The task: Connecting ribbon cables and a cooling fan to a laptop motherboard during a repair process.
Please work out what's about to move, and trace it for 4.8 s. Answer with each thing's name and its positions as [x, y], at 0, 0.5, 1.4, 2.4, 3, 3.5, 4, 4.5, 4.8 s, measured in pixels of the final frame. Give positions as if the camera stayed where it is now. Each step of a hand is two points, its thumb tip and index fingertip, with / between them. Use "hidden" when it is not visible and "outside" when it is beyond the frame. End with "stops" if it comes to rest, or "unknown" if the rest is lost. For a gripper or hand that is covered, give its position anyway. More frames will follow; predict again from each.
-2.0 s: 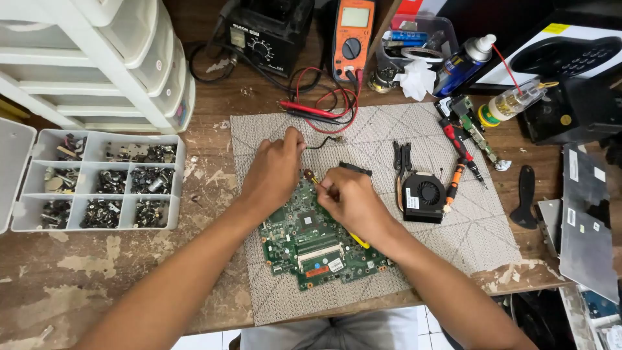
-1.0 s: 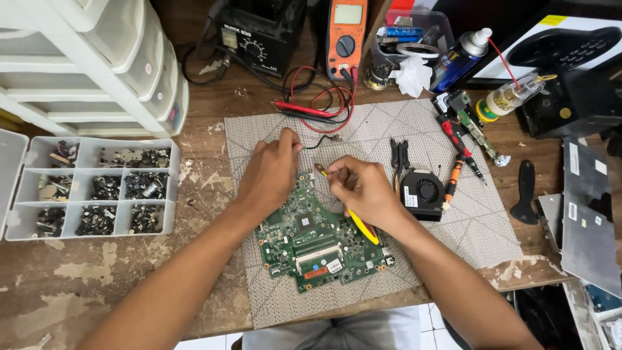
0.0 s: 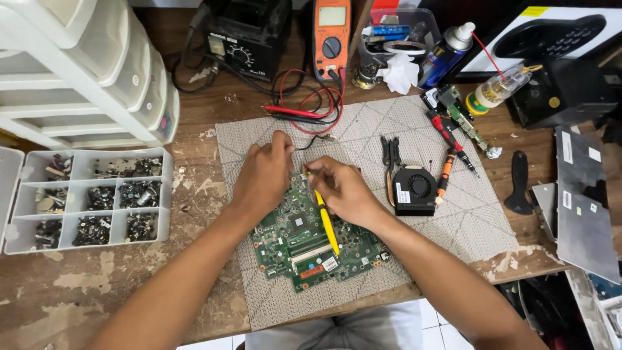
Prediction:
yellow toothbrush: [324, 214] [353, 230] [351, 229] [375, 168] [380, 178] [302, 181] [305, 176] [307, 177] [312, 165]
right hand: [312, 181]/[308, 174] [309, 191]/[303, 183] [309, 191]/[302, 187] [320, 183]/[313, 187] [317, 178]/[307, 177] [309, 188]/[303, 187] [316, 184]/[309, 182] [315, 183]/[308, 184] [319, 177]/[314, 174]

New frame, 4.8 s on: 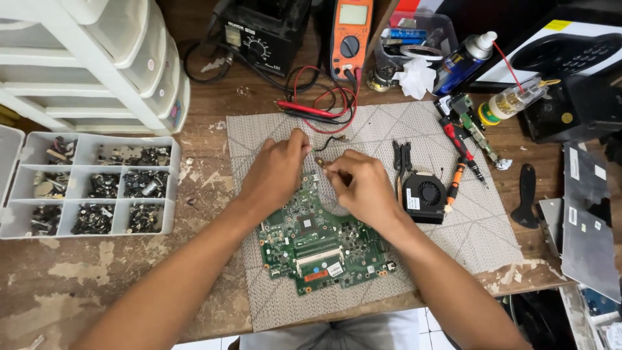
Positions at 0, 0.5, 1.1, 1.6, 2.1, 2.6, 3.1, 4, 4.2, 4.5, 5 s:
yellow toothbrush: [324, 166] [314, 173] [312, 181] [313, 190] [310, 182] [308, 184] [307, 171] [308, 171] [317, 161] [310, 175] [315, 170]
right hand: [329, 179]/[325, 176] [326, 183]/[319, 180] [325, 190]/[317, 189] [326, 201]/[317, 201] [321, 199]/[314, 195] [317, 201]/[313, 197] [319, 187]/[314, 184] [319, 188]/[314, 185] [329, 177]/[321, 175] [323, 189]/[317, 187] [326, 193]/[324, 191]

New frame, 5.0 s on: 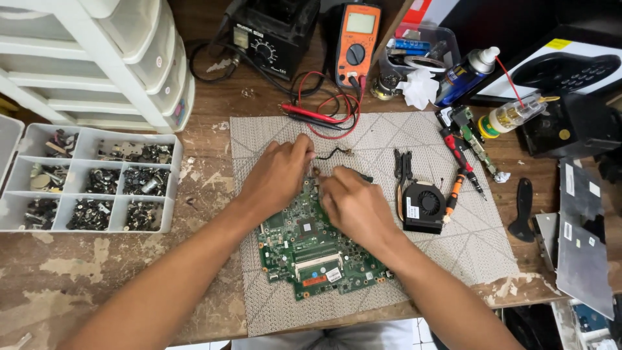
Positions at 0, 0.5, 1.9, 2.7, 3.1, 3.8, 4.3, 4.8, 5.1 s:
yellow toothbrush: [318, 174] [320, 176] [317, 197] [327, 196] [318, 194] [313, 188] [331, 188] [319, 204] [310, 202]
right hand: [328, 197]/[326, 196] [327, 197]/[324, 194] [328, 210]/[322, 210] [344, 206]/[336, 206] [335, 199]/[323, 199] [327, 199]/[321, 202] [344, 200]/[335, 200] [337, 211]/[327, 215] [327, 210]/[318, 212]

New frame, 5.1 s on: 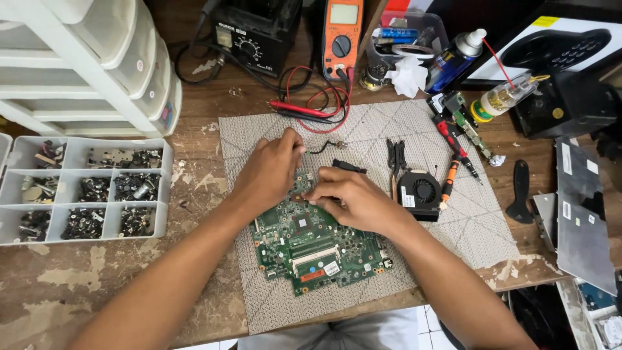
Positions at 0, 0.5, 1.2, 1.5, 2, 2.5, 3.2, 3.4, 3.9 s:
yellow toothbrush: [303, 197] [382, 178] [377, 177] [297, 202] [304, 209] [363, 175] [361, 172] [359, 172] [299, 185]
right hand: [321, 204]/[311, 206] [326, 195]/[316, 200] [324, 198]/[313, 202] [305, 214]/[302, 212] [316, 220]/[306, 219] [316, 203]/[300, 210] [317, 200]/[301, 210] [314, 203]/[301, 211] [319, 187]/[300, 191]

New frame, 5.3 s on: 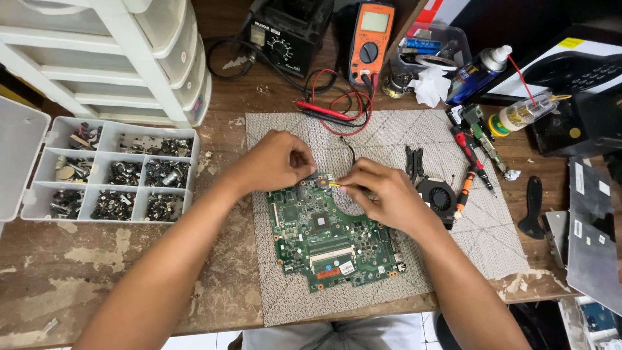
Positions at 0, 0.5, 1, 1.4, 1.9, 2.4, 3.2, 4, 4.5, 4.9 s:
yellow toothbrush: [335, 185] [330, 184] [312, 193] [374, 252] [358, 255] [329, 244] [332, 244] [347, 251] [359, 259] [343, 258]
right hand: [348, 190]/[338, 189] [341, 186]/[331, 192] [319, 206]/[315, 205] [329, 212]/[322, 212] [319, 211]/[316, 209] [313, 205]/[314, 204] [311, 208]/[315, 205] [318, 216]/[317, 213] [324, 223]/[326, 223] [316, 219]/[319, 217]

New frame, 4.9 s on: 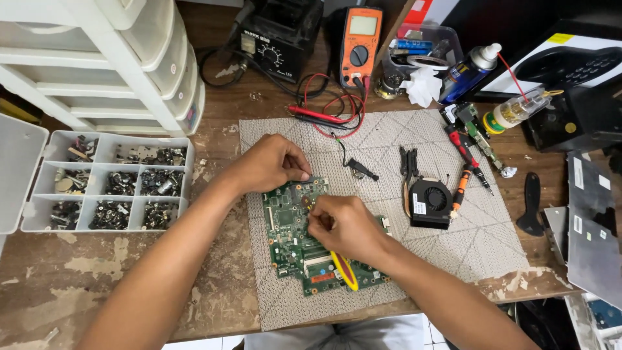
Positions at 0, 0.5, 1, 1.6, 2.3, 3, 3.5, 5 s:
yellow toothbrush: [338, 261] [329, 261] [355, 243] [331, 182] [317, 191] [333, 185] [322, 201] [330, 206]
right hand: [311, 222]/[314, 220] [306, 221]/[309, 222] [328, 209]/[324, 210] [341, 182]/[328, 183] [333, 191]/[316, 193] [342, 191]/[334, 186] [330, 205]/[322, 200] [332, 210]/[320, 200]

